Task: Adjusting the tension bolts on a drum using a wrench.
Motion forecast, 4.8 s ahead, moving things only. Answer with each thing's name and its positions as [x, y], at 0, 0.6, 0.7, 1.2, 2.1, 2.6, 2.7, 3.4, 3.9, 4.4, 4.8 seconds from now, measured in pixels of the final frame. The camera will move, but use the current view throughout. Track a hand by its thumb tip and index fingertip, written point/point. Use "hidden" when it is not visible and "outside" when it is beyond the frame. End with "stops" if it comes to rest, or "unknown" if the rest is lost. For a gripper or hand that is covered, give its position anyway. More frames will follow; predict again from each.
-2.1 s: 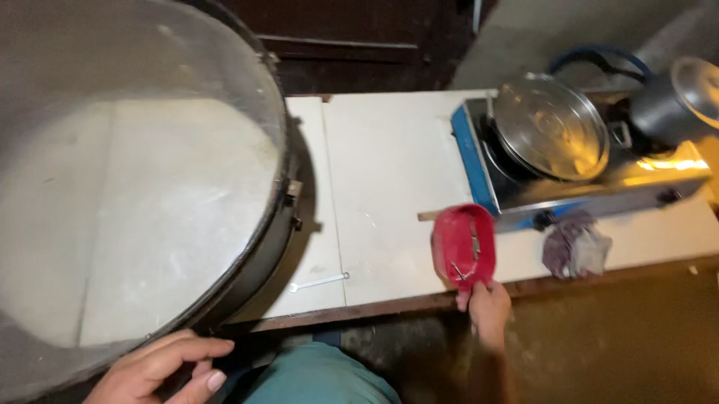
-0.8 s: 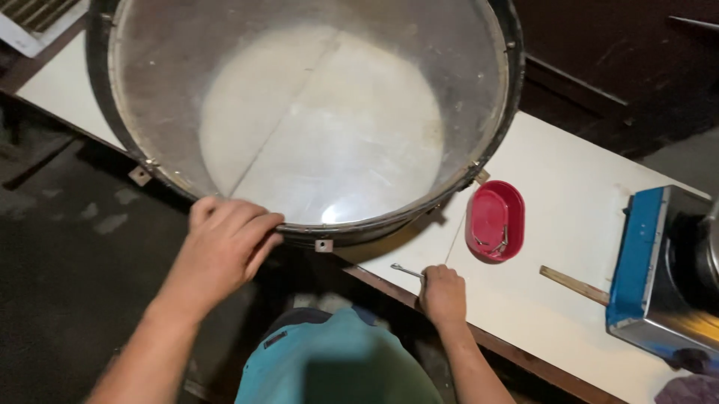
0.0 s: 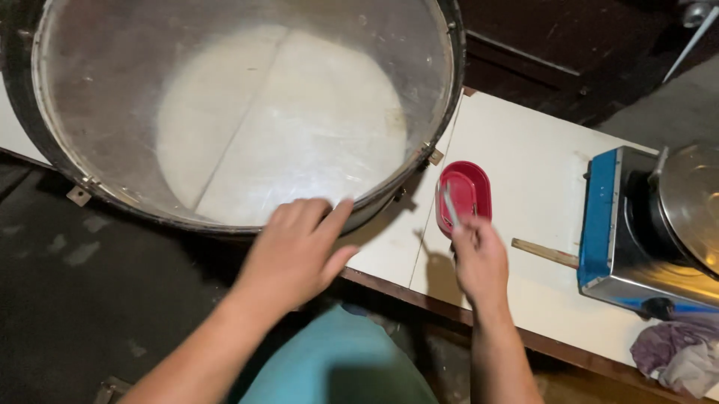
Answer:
large drum with clear head and black rim: [247, 95] [250, 80] [247, 84] [247, 82] [263, 82] [235, 63] [226, 64] [205, 65] [156, 44] [201, 71] [193, 94]
small silver wrench: [453, 213] [451, 191] [439, 193] [438, 190] [500, 125] [458, 62] [460, 89] [370, 217] [322, 278] [249, 280] [237, 270]
left hand: [350, 253]/[351, 206] [333, 220]/[350, 203] [320, 223]/[339, 204] [346, 220]/[331, 220] [252, 212]/[237, 192] [171, 215]/[70, 176] [146, 219]/[53, 163] [31, 101]/[27, 23] [209, 237]/[245, 182] [227, 253]/[244, 224] [222, 256]/[248, 221]
right hand: [459, 230]/[459, 224] [457, 200]/[448, 185] [447, 207]/[438, 192] [442, 202]/[436, 198] [487, 137]/[481, 133] [446, 93]/[458, 107] [446, 114]/[455, 130] [335, 217]/[350, 208] [330, 293]/[317, 309] [261, 297]/[252, 303] [239, 283]/[231, 296]

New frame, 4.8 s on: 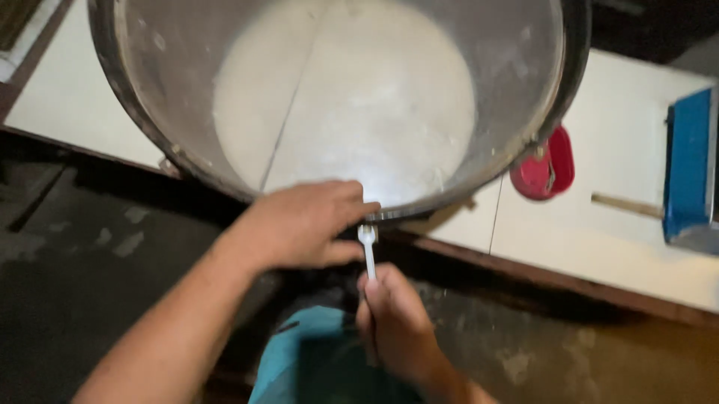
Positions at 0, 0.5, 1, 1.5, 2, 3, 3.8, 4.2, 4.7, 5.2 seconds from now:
large drum with clear head and black rim: [339, 84] [303, 96] [276, 58] [285, 65] [295, 82] [313, 79] [290, 84] [292, 78] [302, 86] [295, 94]
small silver wrench: [371, 267] [407, 242] [356, 284] [341, 274] [338, 266] [394, 252] [315, 273] [374, 277] [347, 278] [316, 279]
left hand: [361, 256]/[376, 216] [354, 253]/[356, 224] [328, 235]/[369, 218] [320, 232]/[369, 214] [321, 234]/[369, 214] [323, 225]/[364, 203] [319, 235]/[364, 213] [317, 235]/[363, 215] [326, 229]/[350, 228] [314, 238]/[364, 214]
right hand: [372, 279]/[361, 293] [413, 242]/[417, 258] [358, 297]/[342, 318] [337, 284]/[320, 282] [329, 273]/[322, 264] [398, 250]/[393, 267] [331, 262]/[319, 265] [397, 323]/[369, 296] [385, 324]/[394, 306] [328, 272]/[325, 267]

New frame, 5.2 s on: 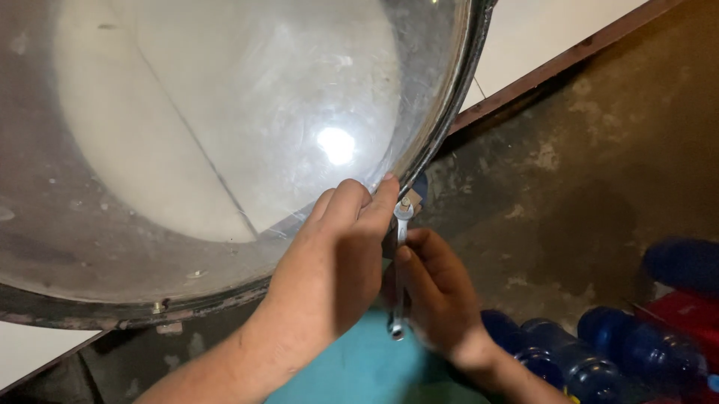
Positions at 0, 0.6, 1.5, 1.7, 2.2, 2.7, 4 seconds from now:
small silver wrench: [400, 267] [396, 274] [432, 273] [422, 274] [389, 269] hidden [398, 265]
left hand: [368, 241]/[390, 177] [382, 238]/[393, 175] [366, 232]/[390, 180] [358, 238]/[388, 177] [380, 233]/[390, 176] [365, 238]/[392, 173] [368, 237]/[391, 175]
right hand: [403, 253]/[394, 250] [400, 248]/[396, 239] [426, 250]/[423, 262] [416, 244]/[411, 252] [399, 231]/[398, 242] [455, 217]/[441, 212] [397, 240]/[389, 246]

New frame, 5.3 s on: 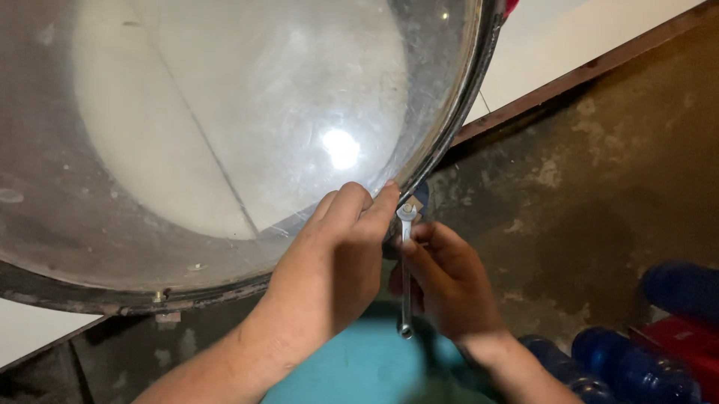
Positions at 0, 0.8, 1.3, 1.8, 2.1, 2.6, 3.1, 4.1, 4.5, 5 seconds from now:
large drum with clear head and black rim: [230, 129] [217, 122] [221, 127] [219, 130] [209, 125] [219, 130] stops
small silver wrench: [407, 273] [452, 221] [401, 273] [433, 196] [446, 227] [397, 274] [433, 193] [436, 209] [483, 210] [401, 258]
left hand: [364, 237]/[392, 182] [353, 240]/[391, 186] [373, 244]/[392, 183] [350, 239]/[389, 203] [359, 232]/[390, 186] [368, 233]/[392, 183] [355, 228]/[391, 183] [368, 233]/[390, 183] [359, 233]/[391, 186] [377, 253]/[390, 184]
right hand: [405, 241]/[405, 251] [464, 259]/[458, 228] [400, 249]/[392, 245] [440, 196]/[440, 195] [455, 258]/[450, 247] [403, 239]/[404, 255] [437, 193]/[433, 189] [445, 215]/[439, 209] [486, 212]/[487, 209] [405, 240]/[403, 249]

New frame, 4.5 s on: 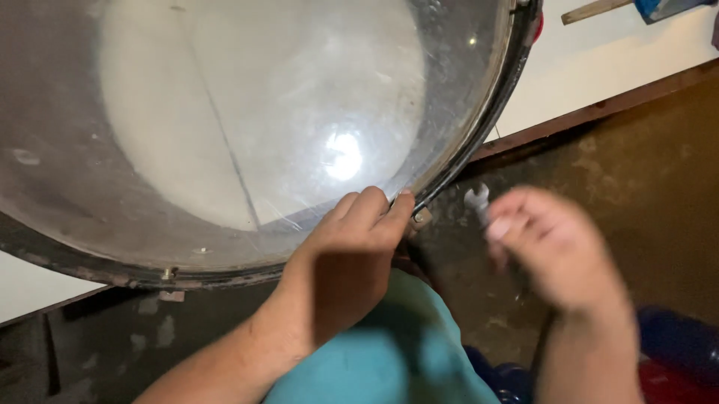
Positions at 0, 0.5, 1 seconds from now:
small silver wrench: [490, 227] [406, 265] [445, 215]
left hand: [370, 236]/[407, 194] [384, 257]/[405, 191] [378, 229]/[405, 193]
right hand: [492, 229]/[493, 226] [412, 247]/[408, 257] [452, 213]/[450, 213]

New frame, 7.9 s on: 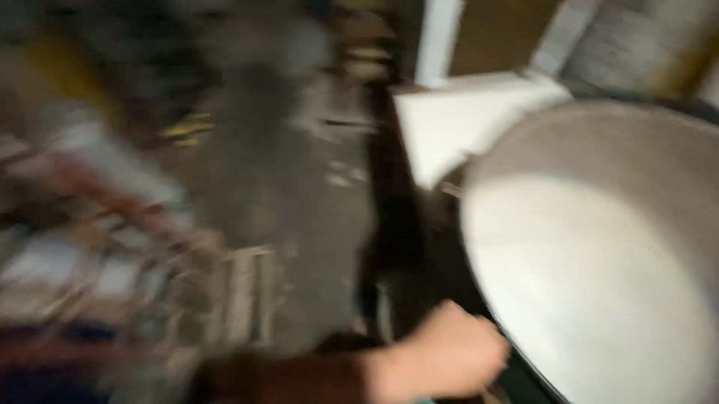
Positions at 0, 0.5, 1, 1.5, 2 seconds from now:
large drum with clear head and black rim: [601, 252] [596, 259] [623, 228] [607, 239] [595, 244]
small silver wrench: hidden outside [468, 355] [465, 337] [470, 314]
left hand: [491, 364]/[478, 365] [469, 323]/[503, 321] [550, 294]/[574, 316] [523, 307]/[563, 328] [515, 319]/[564, 332]
right hand: outside outside [489, 358]/[474, 345] [485, 340]/[473, 337] [492, 334]/[489, 331]

